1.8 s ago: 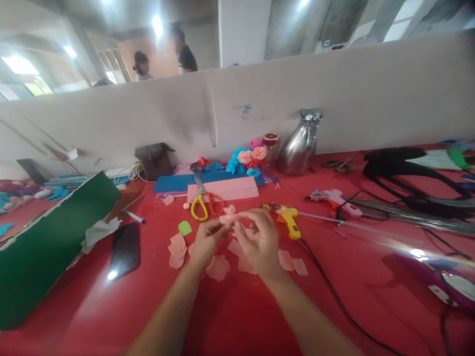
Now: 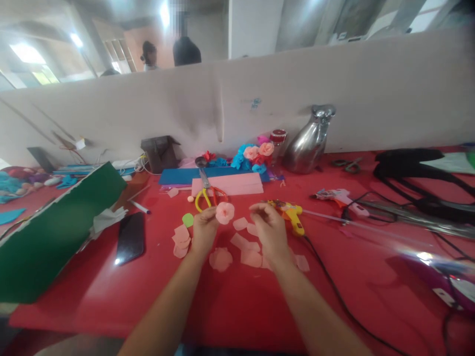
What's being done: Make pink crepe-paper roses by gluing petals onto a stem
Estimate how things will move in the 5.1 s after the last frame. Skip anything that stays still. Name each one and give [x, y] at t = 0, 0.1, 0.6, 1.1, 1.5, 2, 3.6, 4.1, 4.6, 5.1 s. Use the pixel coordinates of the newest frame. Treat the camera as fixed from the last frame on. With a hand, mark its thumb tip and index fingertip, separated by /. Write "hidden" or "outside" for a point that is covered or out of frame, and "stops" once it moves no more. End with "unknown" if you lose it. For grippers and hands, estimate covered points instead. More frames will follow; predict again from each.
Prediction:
pink crepe-paper rose on stem: [225, 213] [222, 210] [215, 205] [223, 214] [229, 217] [231, 217] [204, 206] stops
yellow hot glue gun: [292, 214] [292, 214] [292, 214] [292, 214] [292, 214] [292, 214] [293, 214] [301, 196] [287, 203] [256, 217]
pink crepe-paper petal: [240, 241] [240, 241] [237, 240] [242, 235] [244, 219] [243, 223] [230, 223] [227, 221] [225, 226] [223, 227]
left hand: [223, 216]/[227, 210] [219, 215]/[223, 209] [217, 210]/[218, 206] [226, 216]/[229, 209] [233, 220]/[236, 214] [234, 221]/[236, 214] [228, 218]/[223, 217] [226, 217]/[218, 218] [222, 224]/[218, 222] [220, 225]/[218, 223]
right hand: [254, 214]/[252, 209] [245, 222]/[240, 219] [249, 246]/[245, 246] [244, 222]/[244, 224] [254, 219]/[254, 219] [247, 219]/[246, 222] [295, 221]/[300, 219] [288, 206]/[288, 201] [268, 205]/[273, 205] [247, 224]/[252, 229]

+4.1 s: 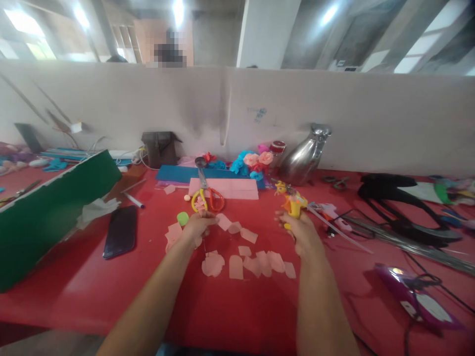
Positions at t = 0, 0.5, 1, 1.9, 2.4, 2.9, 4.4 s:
yellow hot glue gun: [294, 206] [282, 212] [251, 221] [240, 227] stops
left hand: [222, 219]/[214, 219] [217, 225]/[213, 223] [215, 226]/[213, 224] stops
right hand: [281, 214]/[282, 210] [265, 212]/[269, 211] [243, 227]/[246, 233] [235, 235]/[237, 234] stops

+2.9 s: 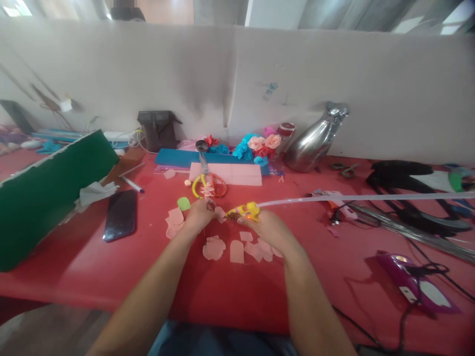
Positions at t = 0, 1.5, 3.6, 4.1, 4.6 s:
pink crepe-paper rose on stem: [208, 190] [208, 189] [219, 193] [219, 190] [229, 201]
yellow hot glue gun: [248, 211] [247, 211] [304, 210] stops
pink crepe-paper petal: [220, 213] [219, 212] [236, 212] [255, 185] [256, 187]
left hand: [217, 215]/[216, 209] [217, 214]/[215, 208] [236, 209]/[232, 207] [225, 195]/[227, 201] [231, 206]/[230, 209]
right hand: [241, 219]/[242, 216] [239, 218]/[239, 216] [238, 206]/[238, 213] [262, 186]/[260, 186] [265, 185]/[262, 186]

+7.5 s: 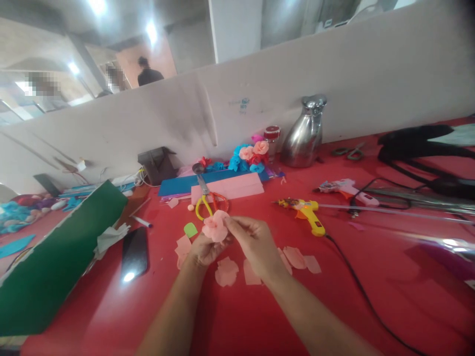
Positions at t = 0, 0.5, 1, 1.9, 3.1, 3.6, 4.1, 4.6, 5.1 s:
pink crepe-paper rose on stem: [215, 227] [217, 227] [220, 221] [222, 215] [220, 208] [224, 210] [226, 211] [224, 215] [221, 217]
left hand: [223, 233]/[219, 227] [225, 233]/[218, 229] [224, 226]/[222, 217] [219, 221]/[218, 219] [219, 218]/[217, 218] [223, 219]/[222, 216] [224, 220]/[223, 215] [223, 222]/[223, 217] [223, 220]/[222, 220]
right hand: [226, 217]/[217, 226] [227, 217]/[218, 223] [232, 214]/[223, 217] [240, 207]/[228, 209] [225, 220]/[224, 217] [224, 216]/[226, 215] [225, 217]/[228, 213] [224, 222]/[226, 216] [234, 216]/[226, 213]

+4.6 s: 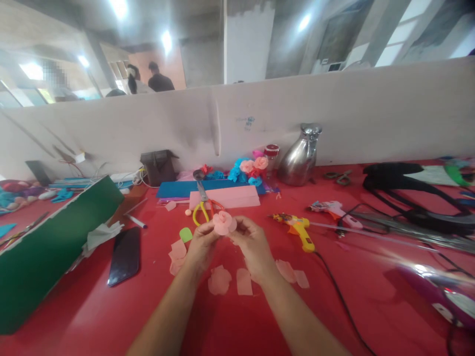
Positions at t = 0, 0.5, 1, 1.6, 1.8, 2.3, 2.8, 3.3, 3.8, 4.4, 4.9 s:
pink crepe-paper rose on stem: [224, 222] [221, 224] [220, 220] [213, 213] [212, 214] [219, 215] [225, 217] [218, 218] stops
left hand: [223, 229]/[222, 224] [223, 227]/[222, 227] [220, 225]/[218, 221] [216, 224]/[215, 220] [215, 224]/[214, 222] [220, 227]/[219, 222] [223, 226]/[221, 222] [217, 224]/[213, 220] [217, 224]/[212, 220] [220, 226]/[217, 219] [223, 231]/[221, 221]
right hand: [225, 229]/[227, 224] [234, 224]/[227, 220] [234, 224]/[225, 219] [226, 228]/[222, 223] [224, 227]/[224, 224] [224, 226]/[225, 225] [227, 224]/[228, 222] [229, 221]/[220, 229] [226, 224]/[225, 223] [224, 226]/[224, 222] [222, 227]/[220, 226]

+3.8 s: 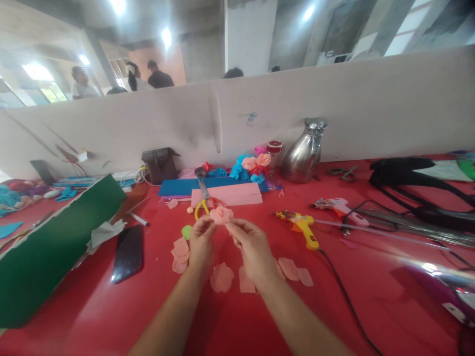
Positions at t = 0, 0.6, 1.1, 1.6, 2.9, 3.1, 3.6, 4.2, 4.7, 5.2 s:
left hand: [219, 222]/[214, 218] [222, 224]/[219, 217] [225, 229]/[223, 219] [225, 224]/[225, 220] [222, 222]/[223, 214] [222, 223]/[222, 214] [221, 224]/[221, 222] stops
right hand: [229, 222]/[227, 221] [226, 224]/[226, 220] [225, 225]/[222, 224] [231, 227]/[228, 223] [228, 228]/[226, 223] [228, 223]/[228, 222] [226, 224]/[227, 230] [230, 224]/[228, 224] [230, 222]/[227, 221] [223, 228]/[217, 222]

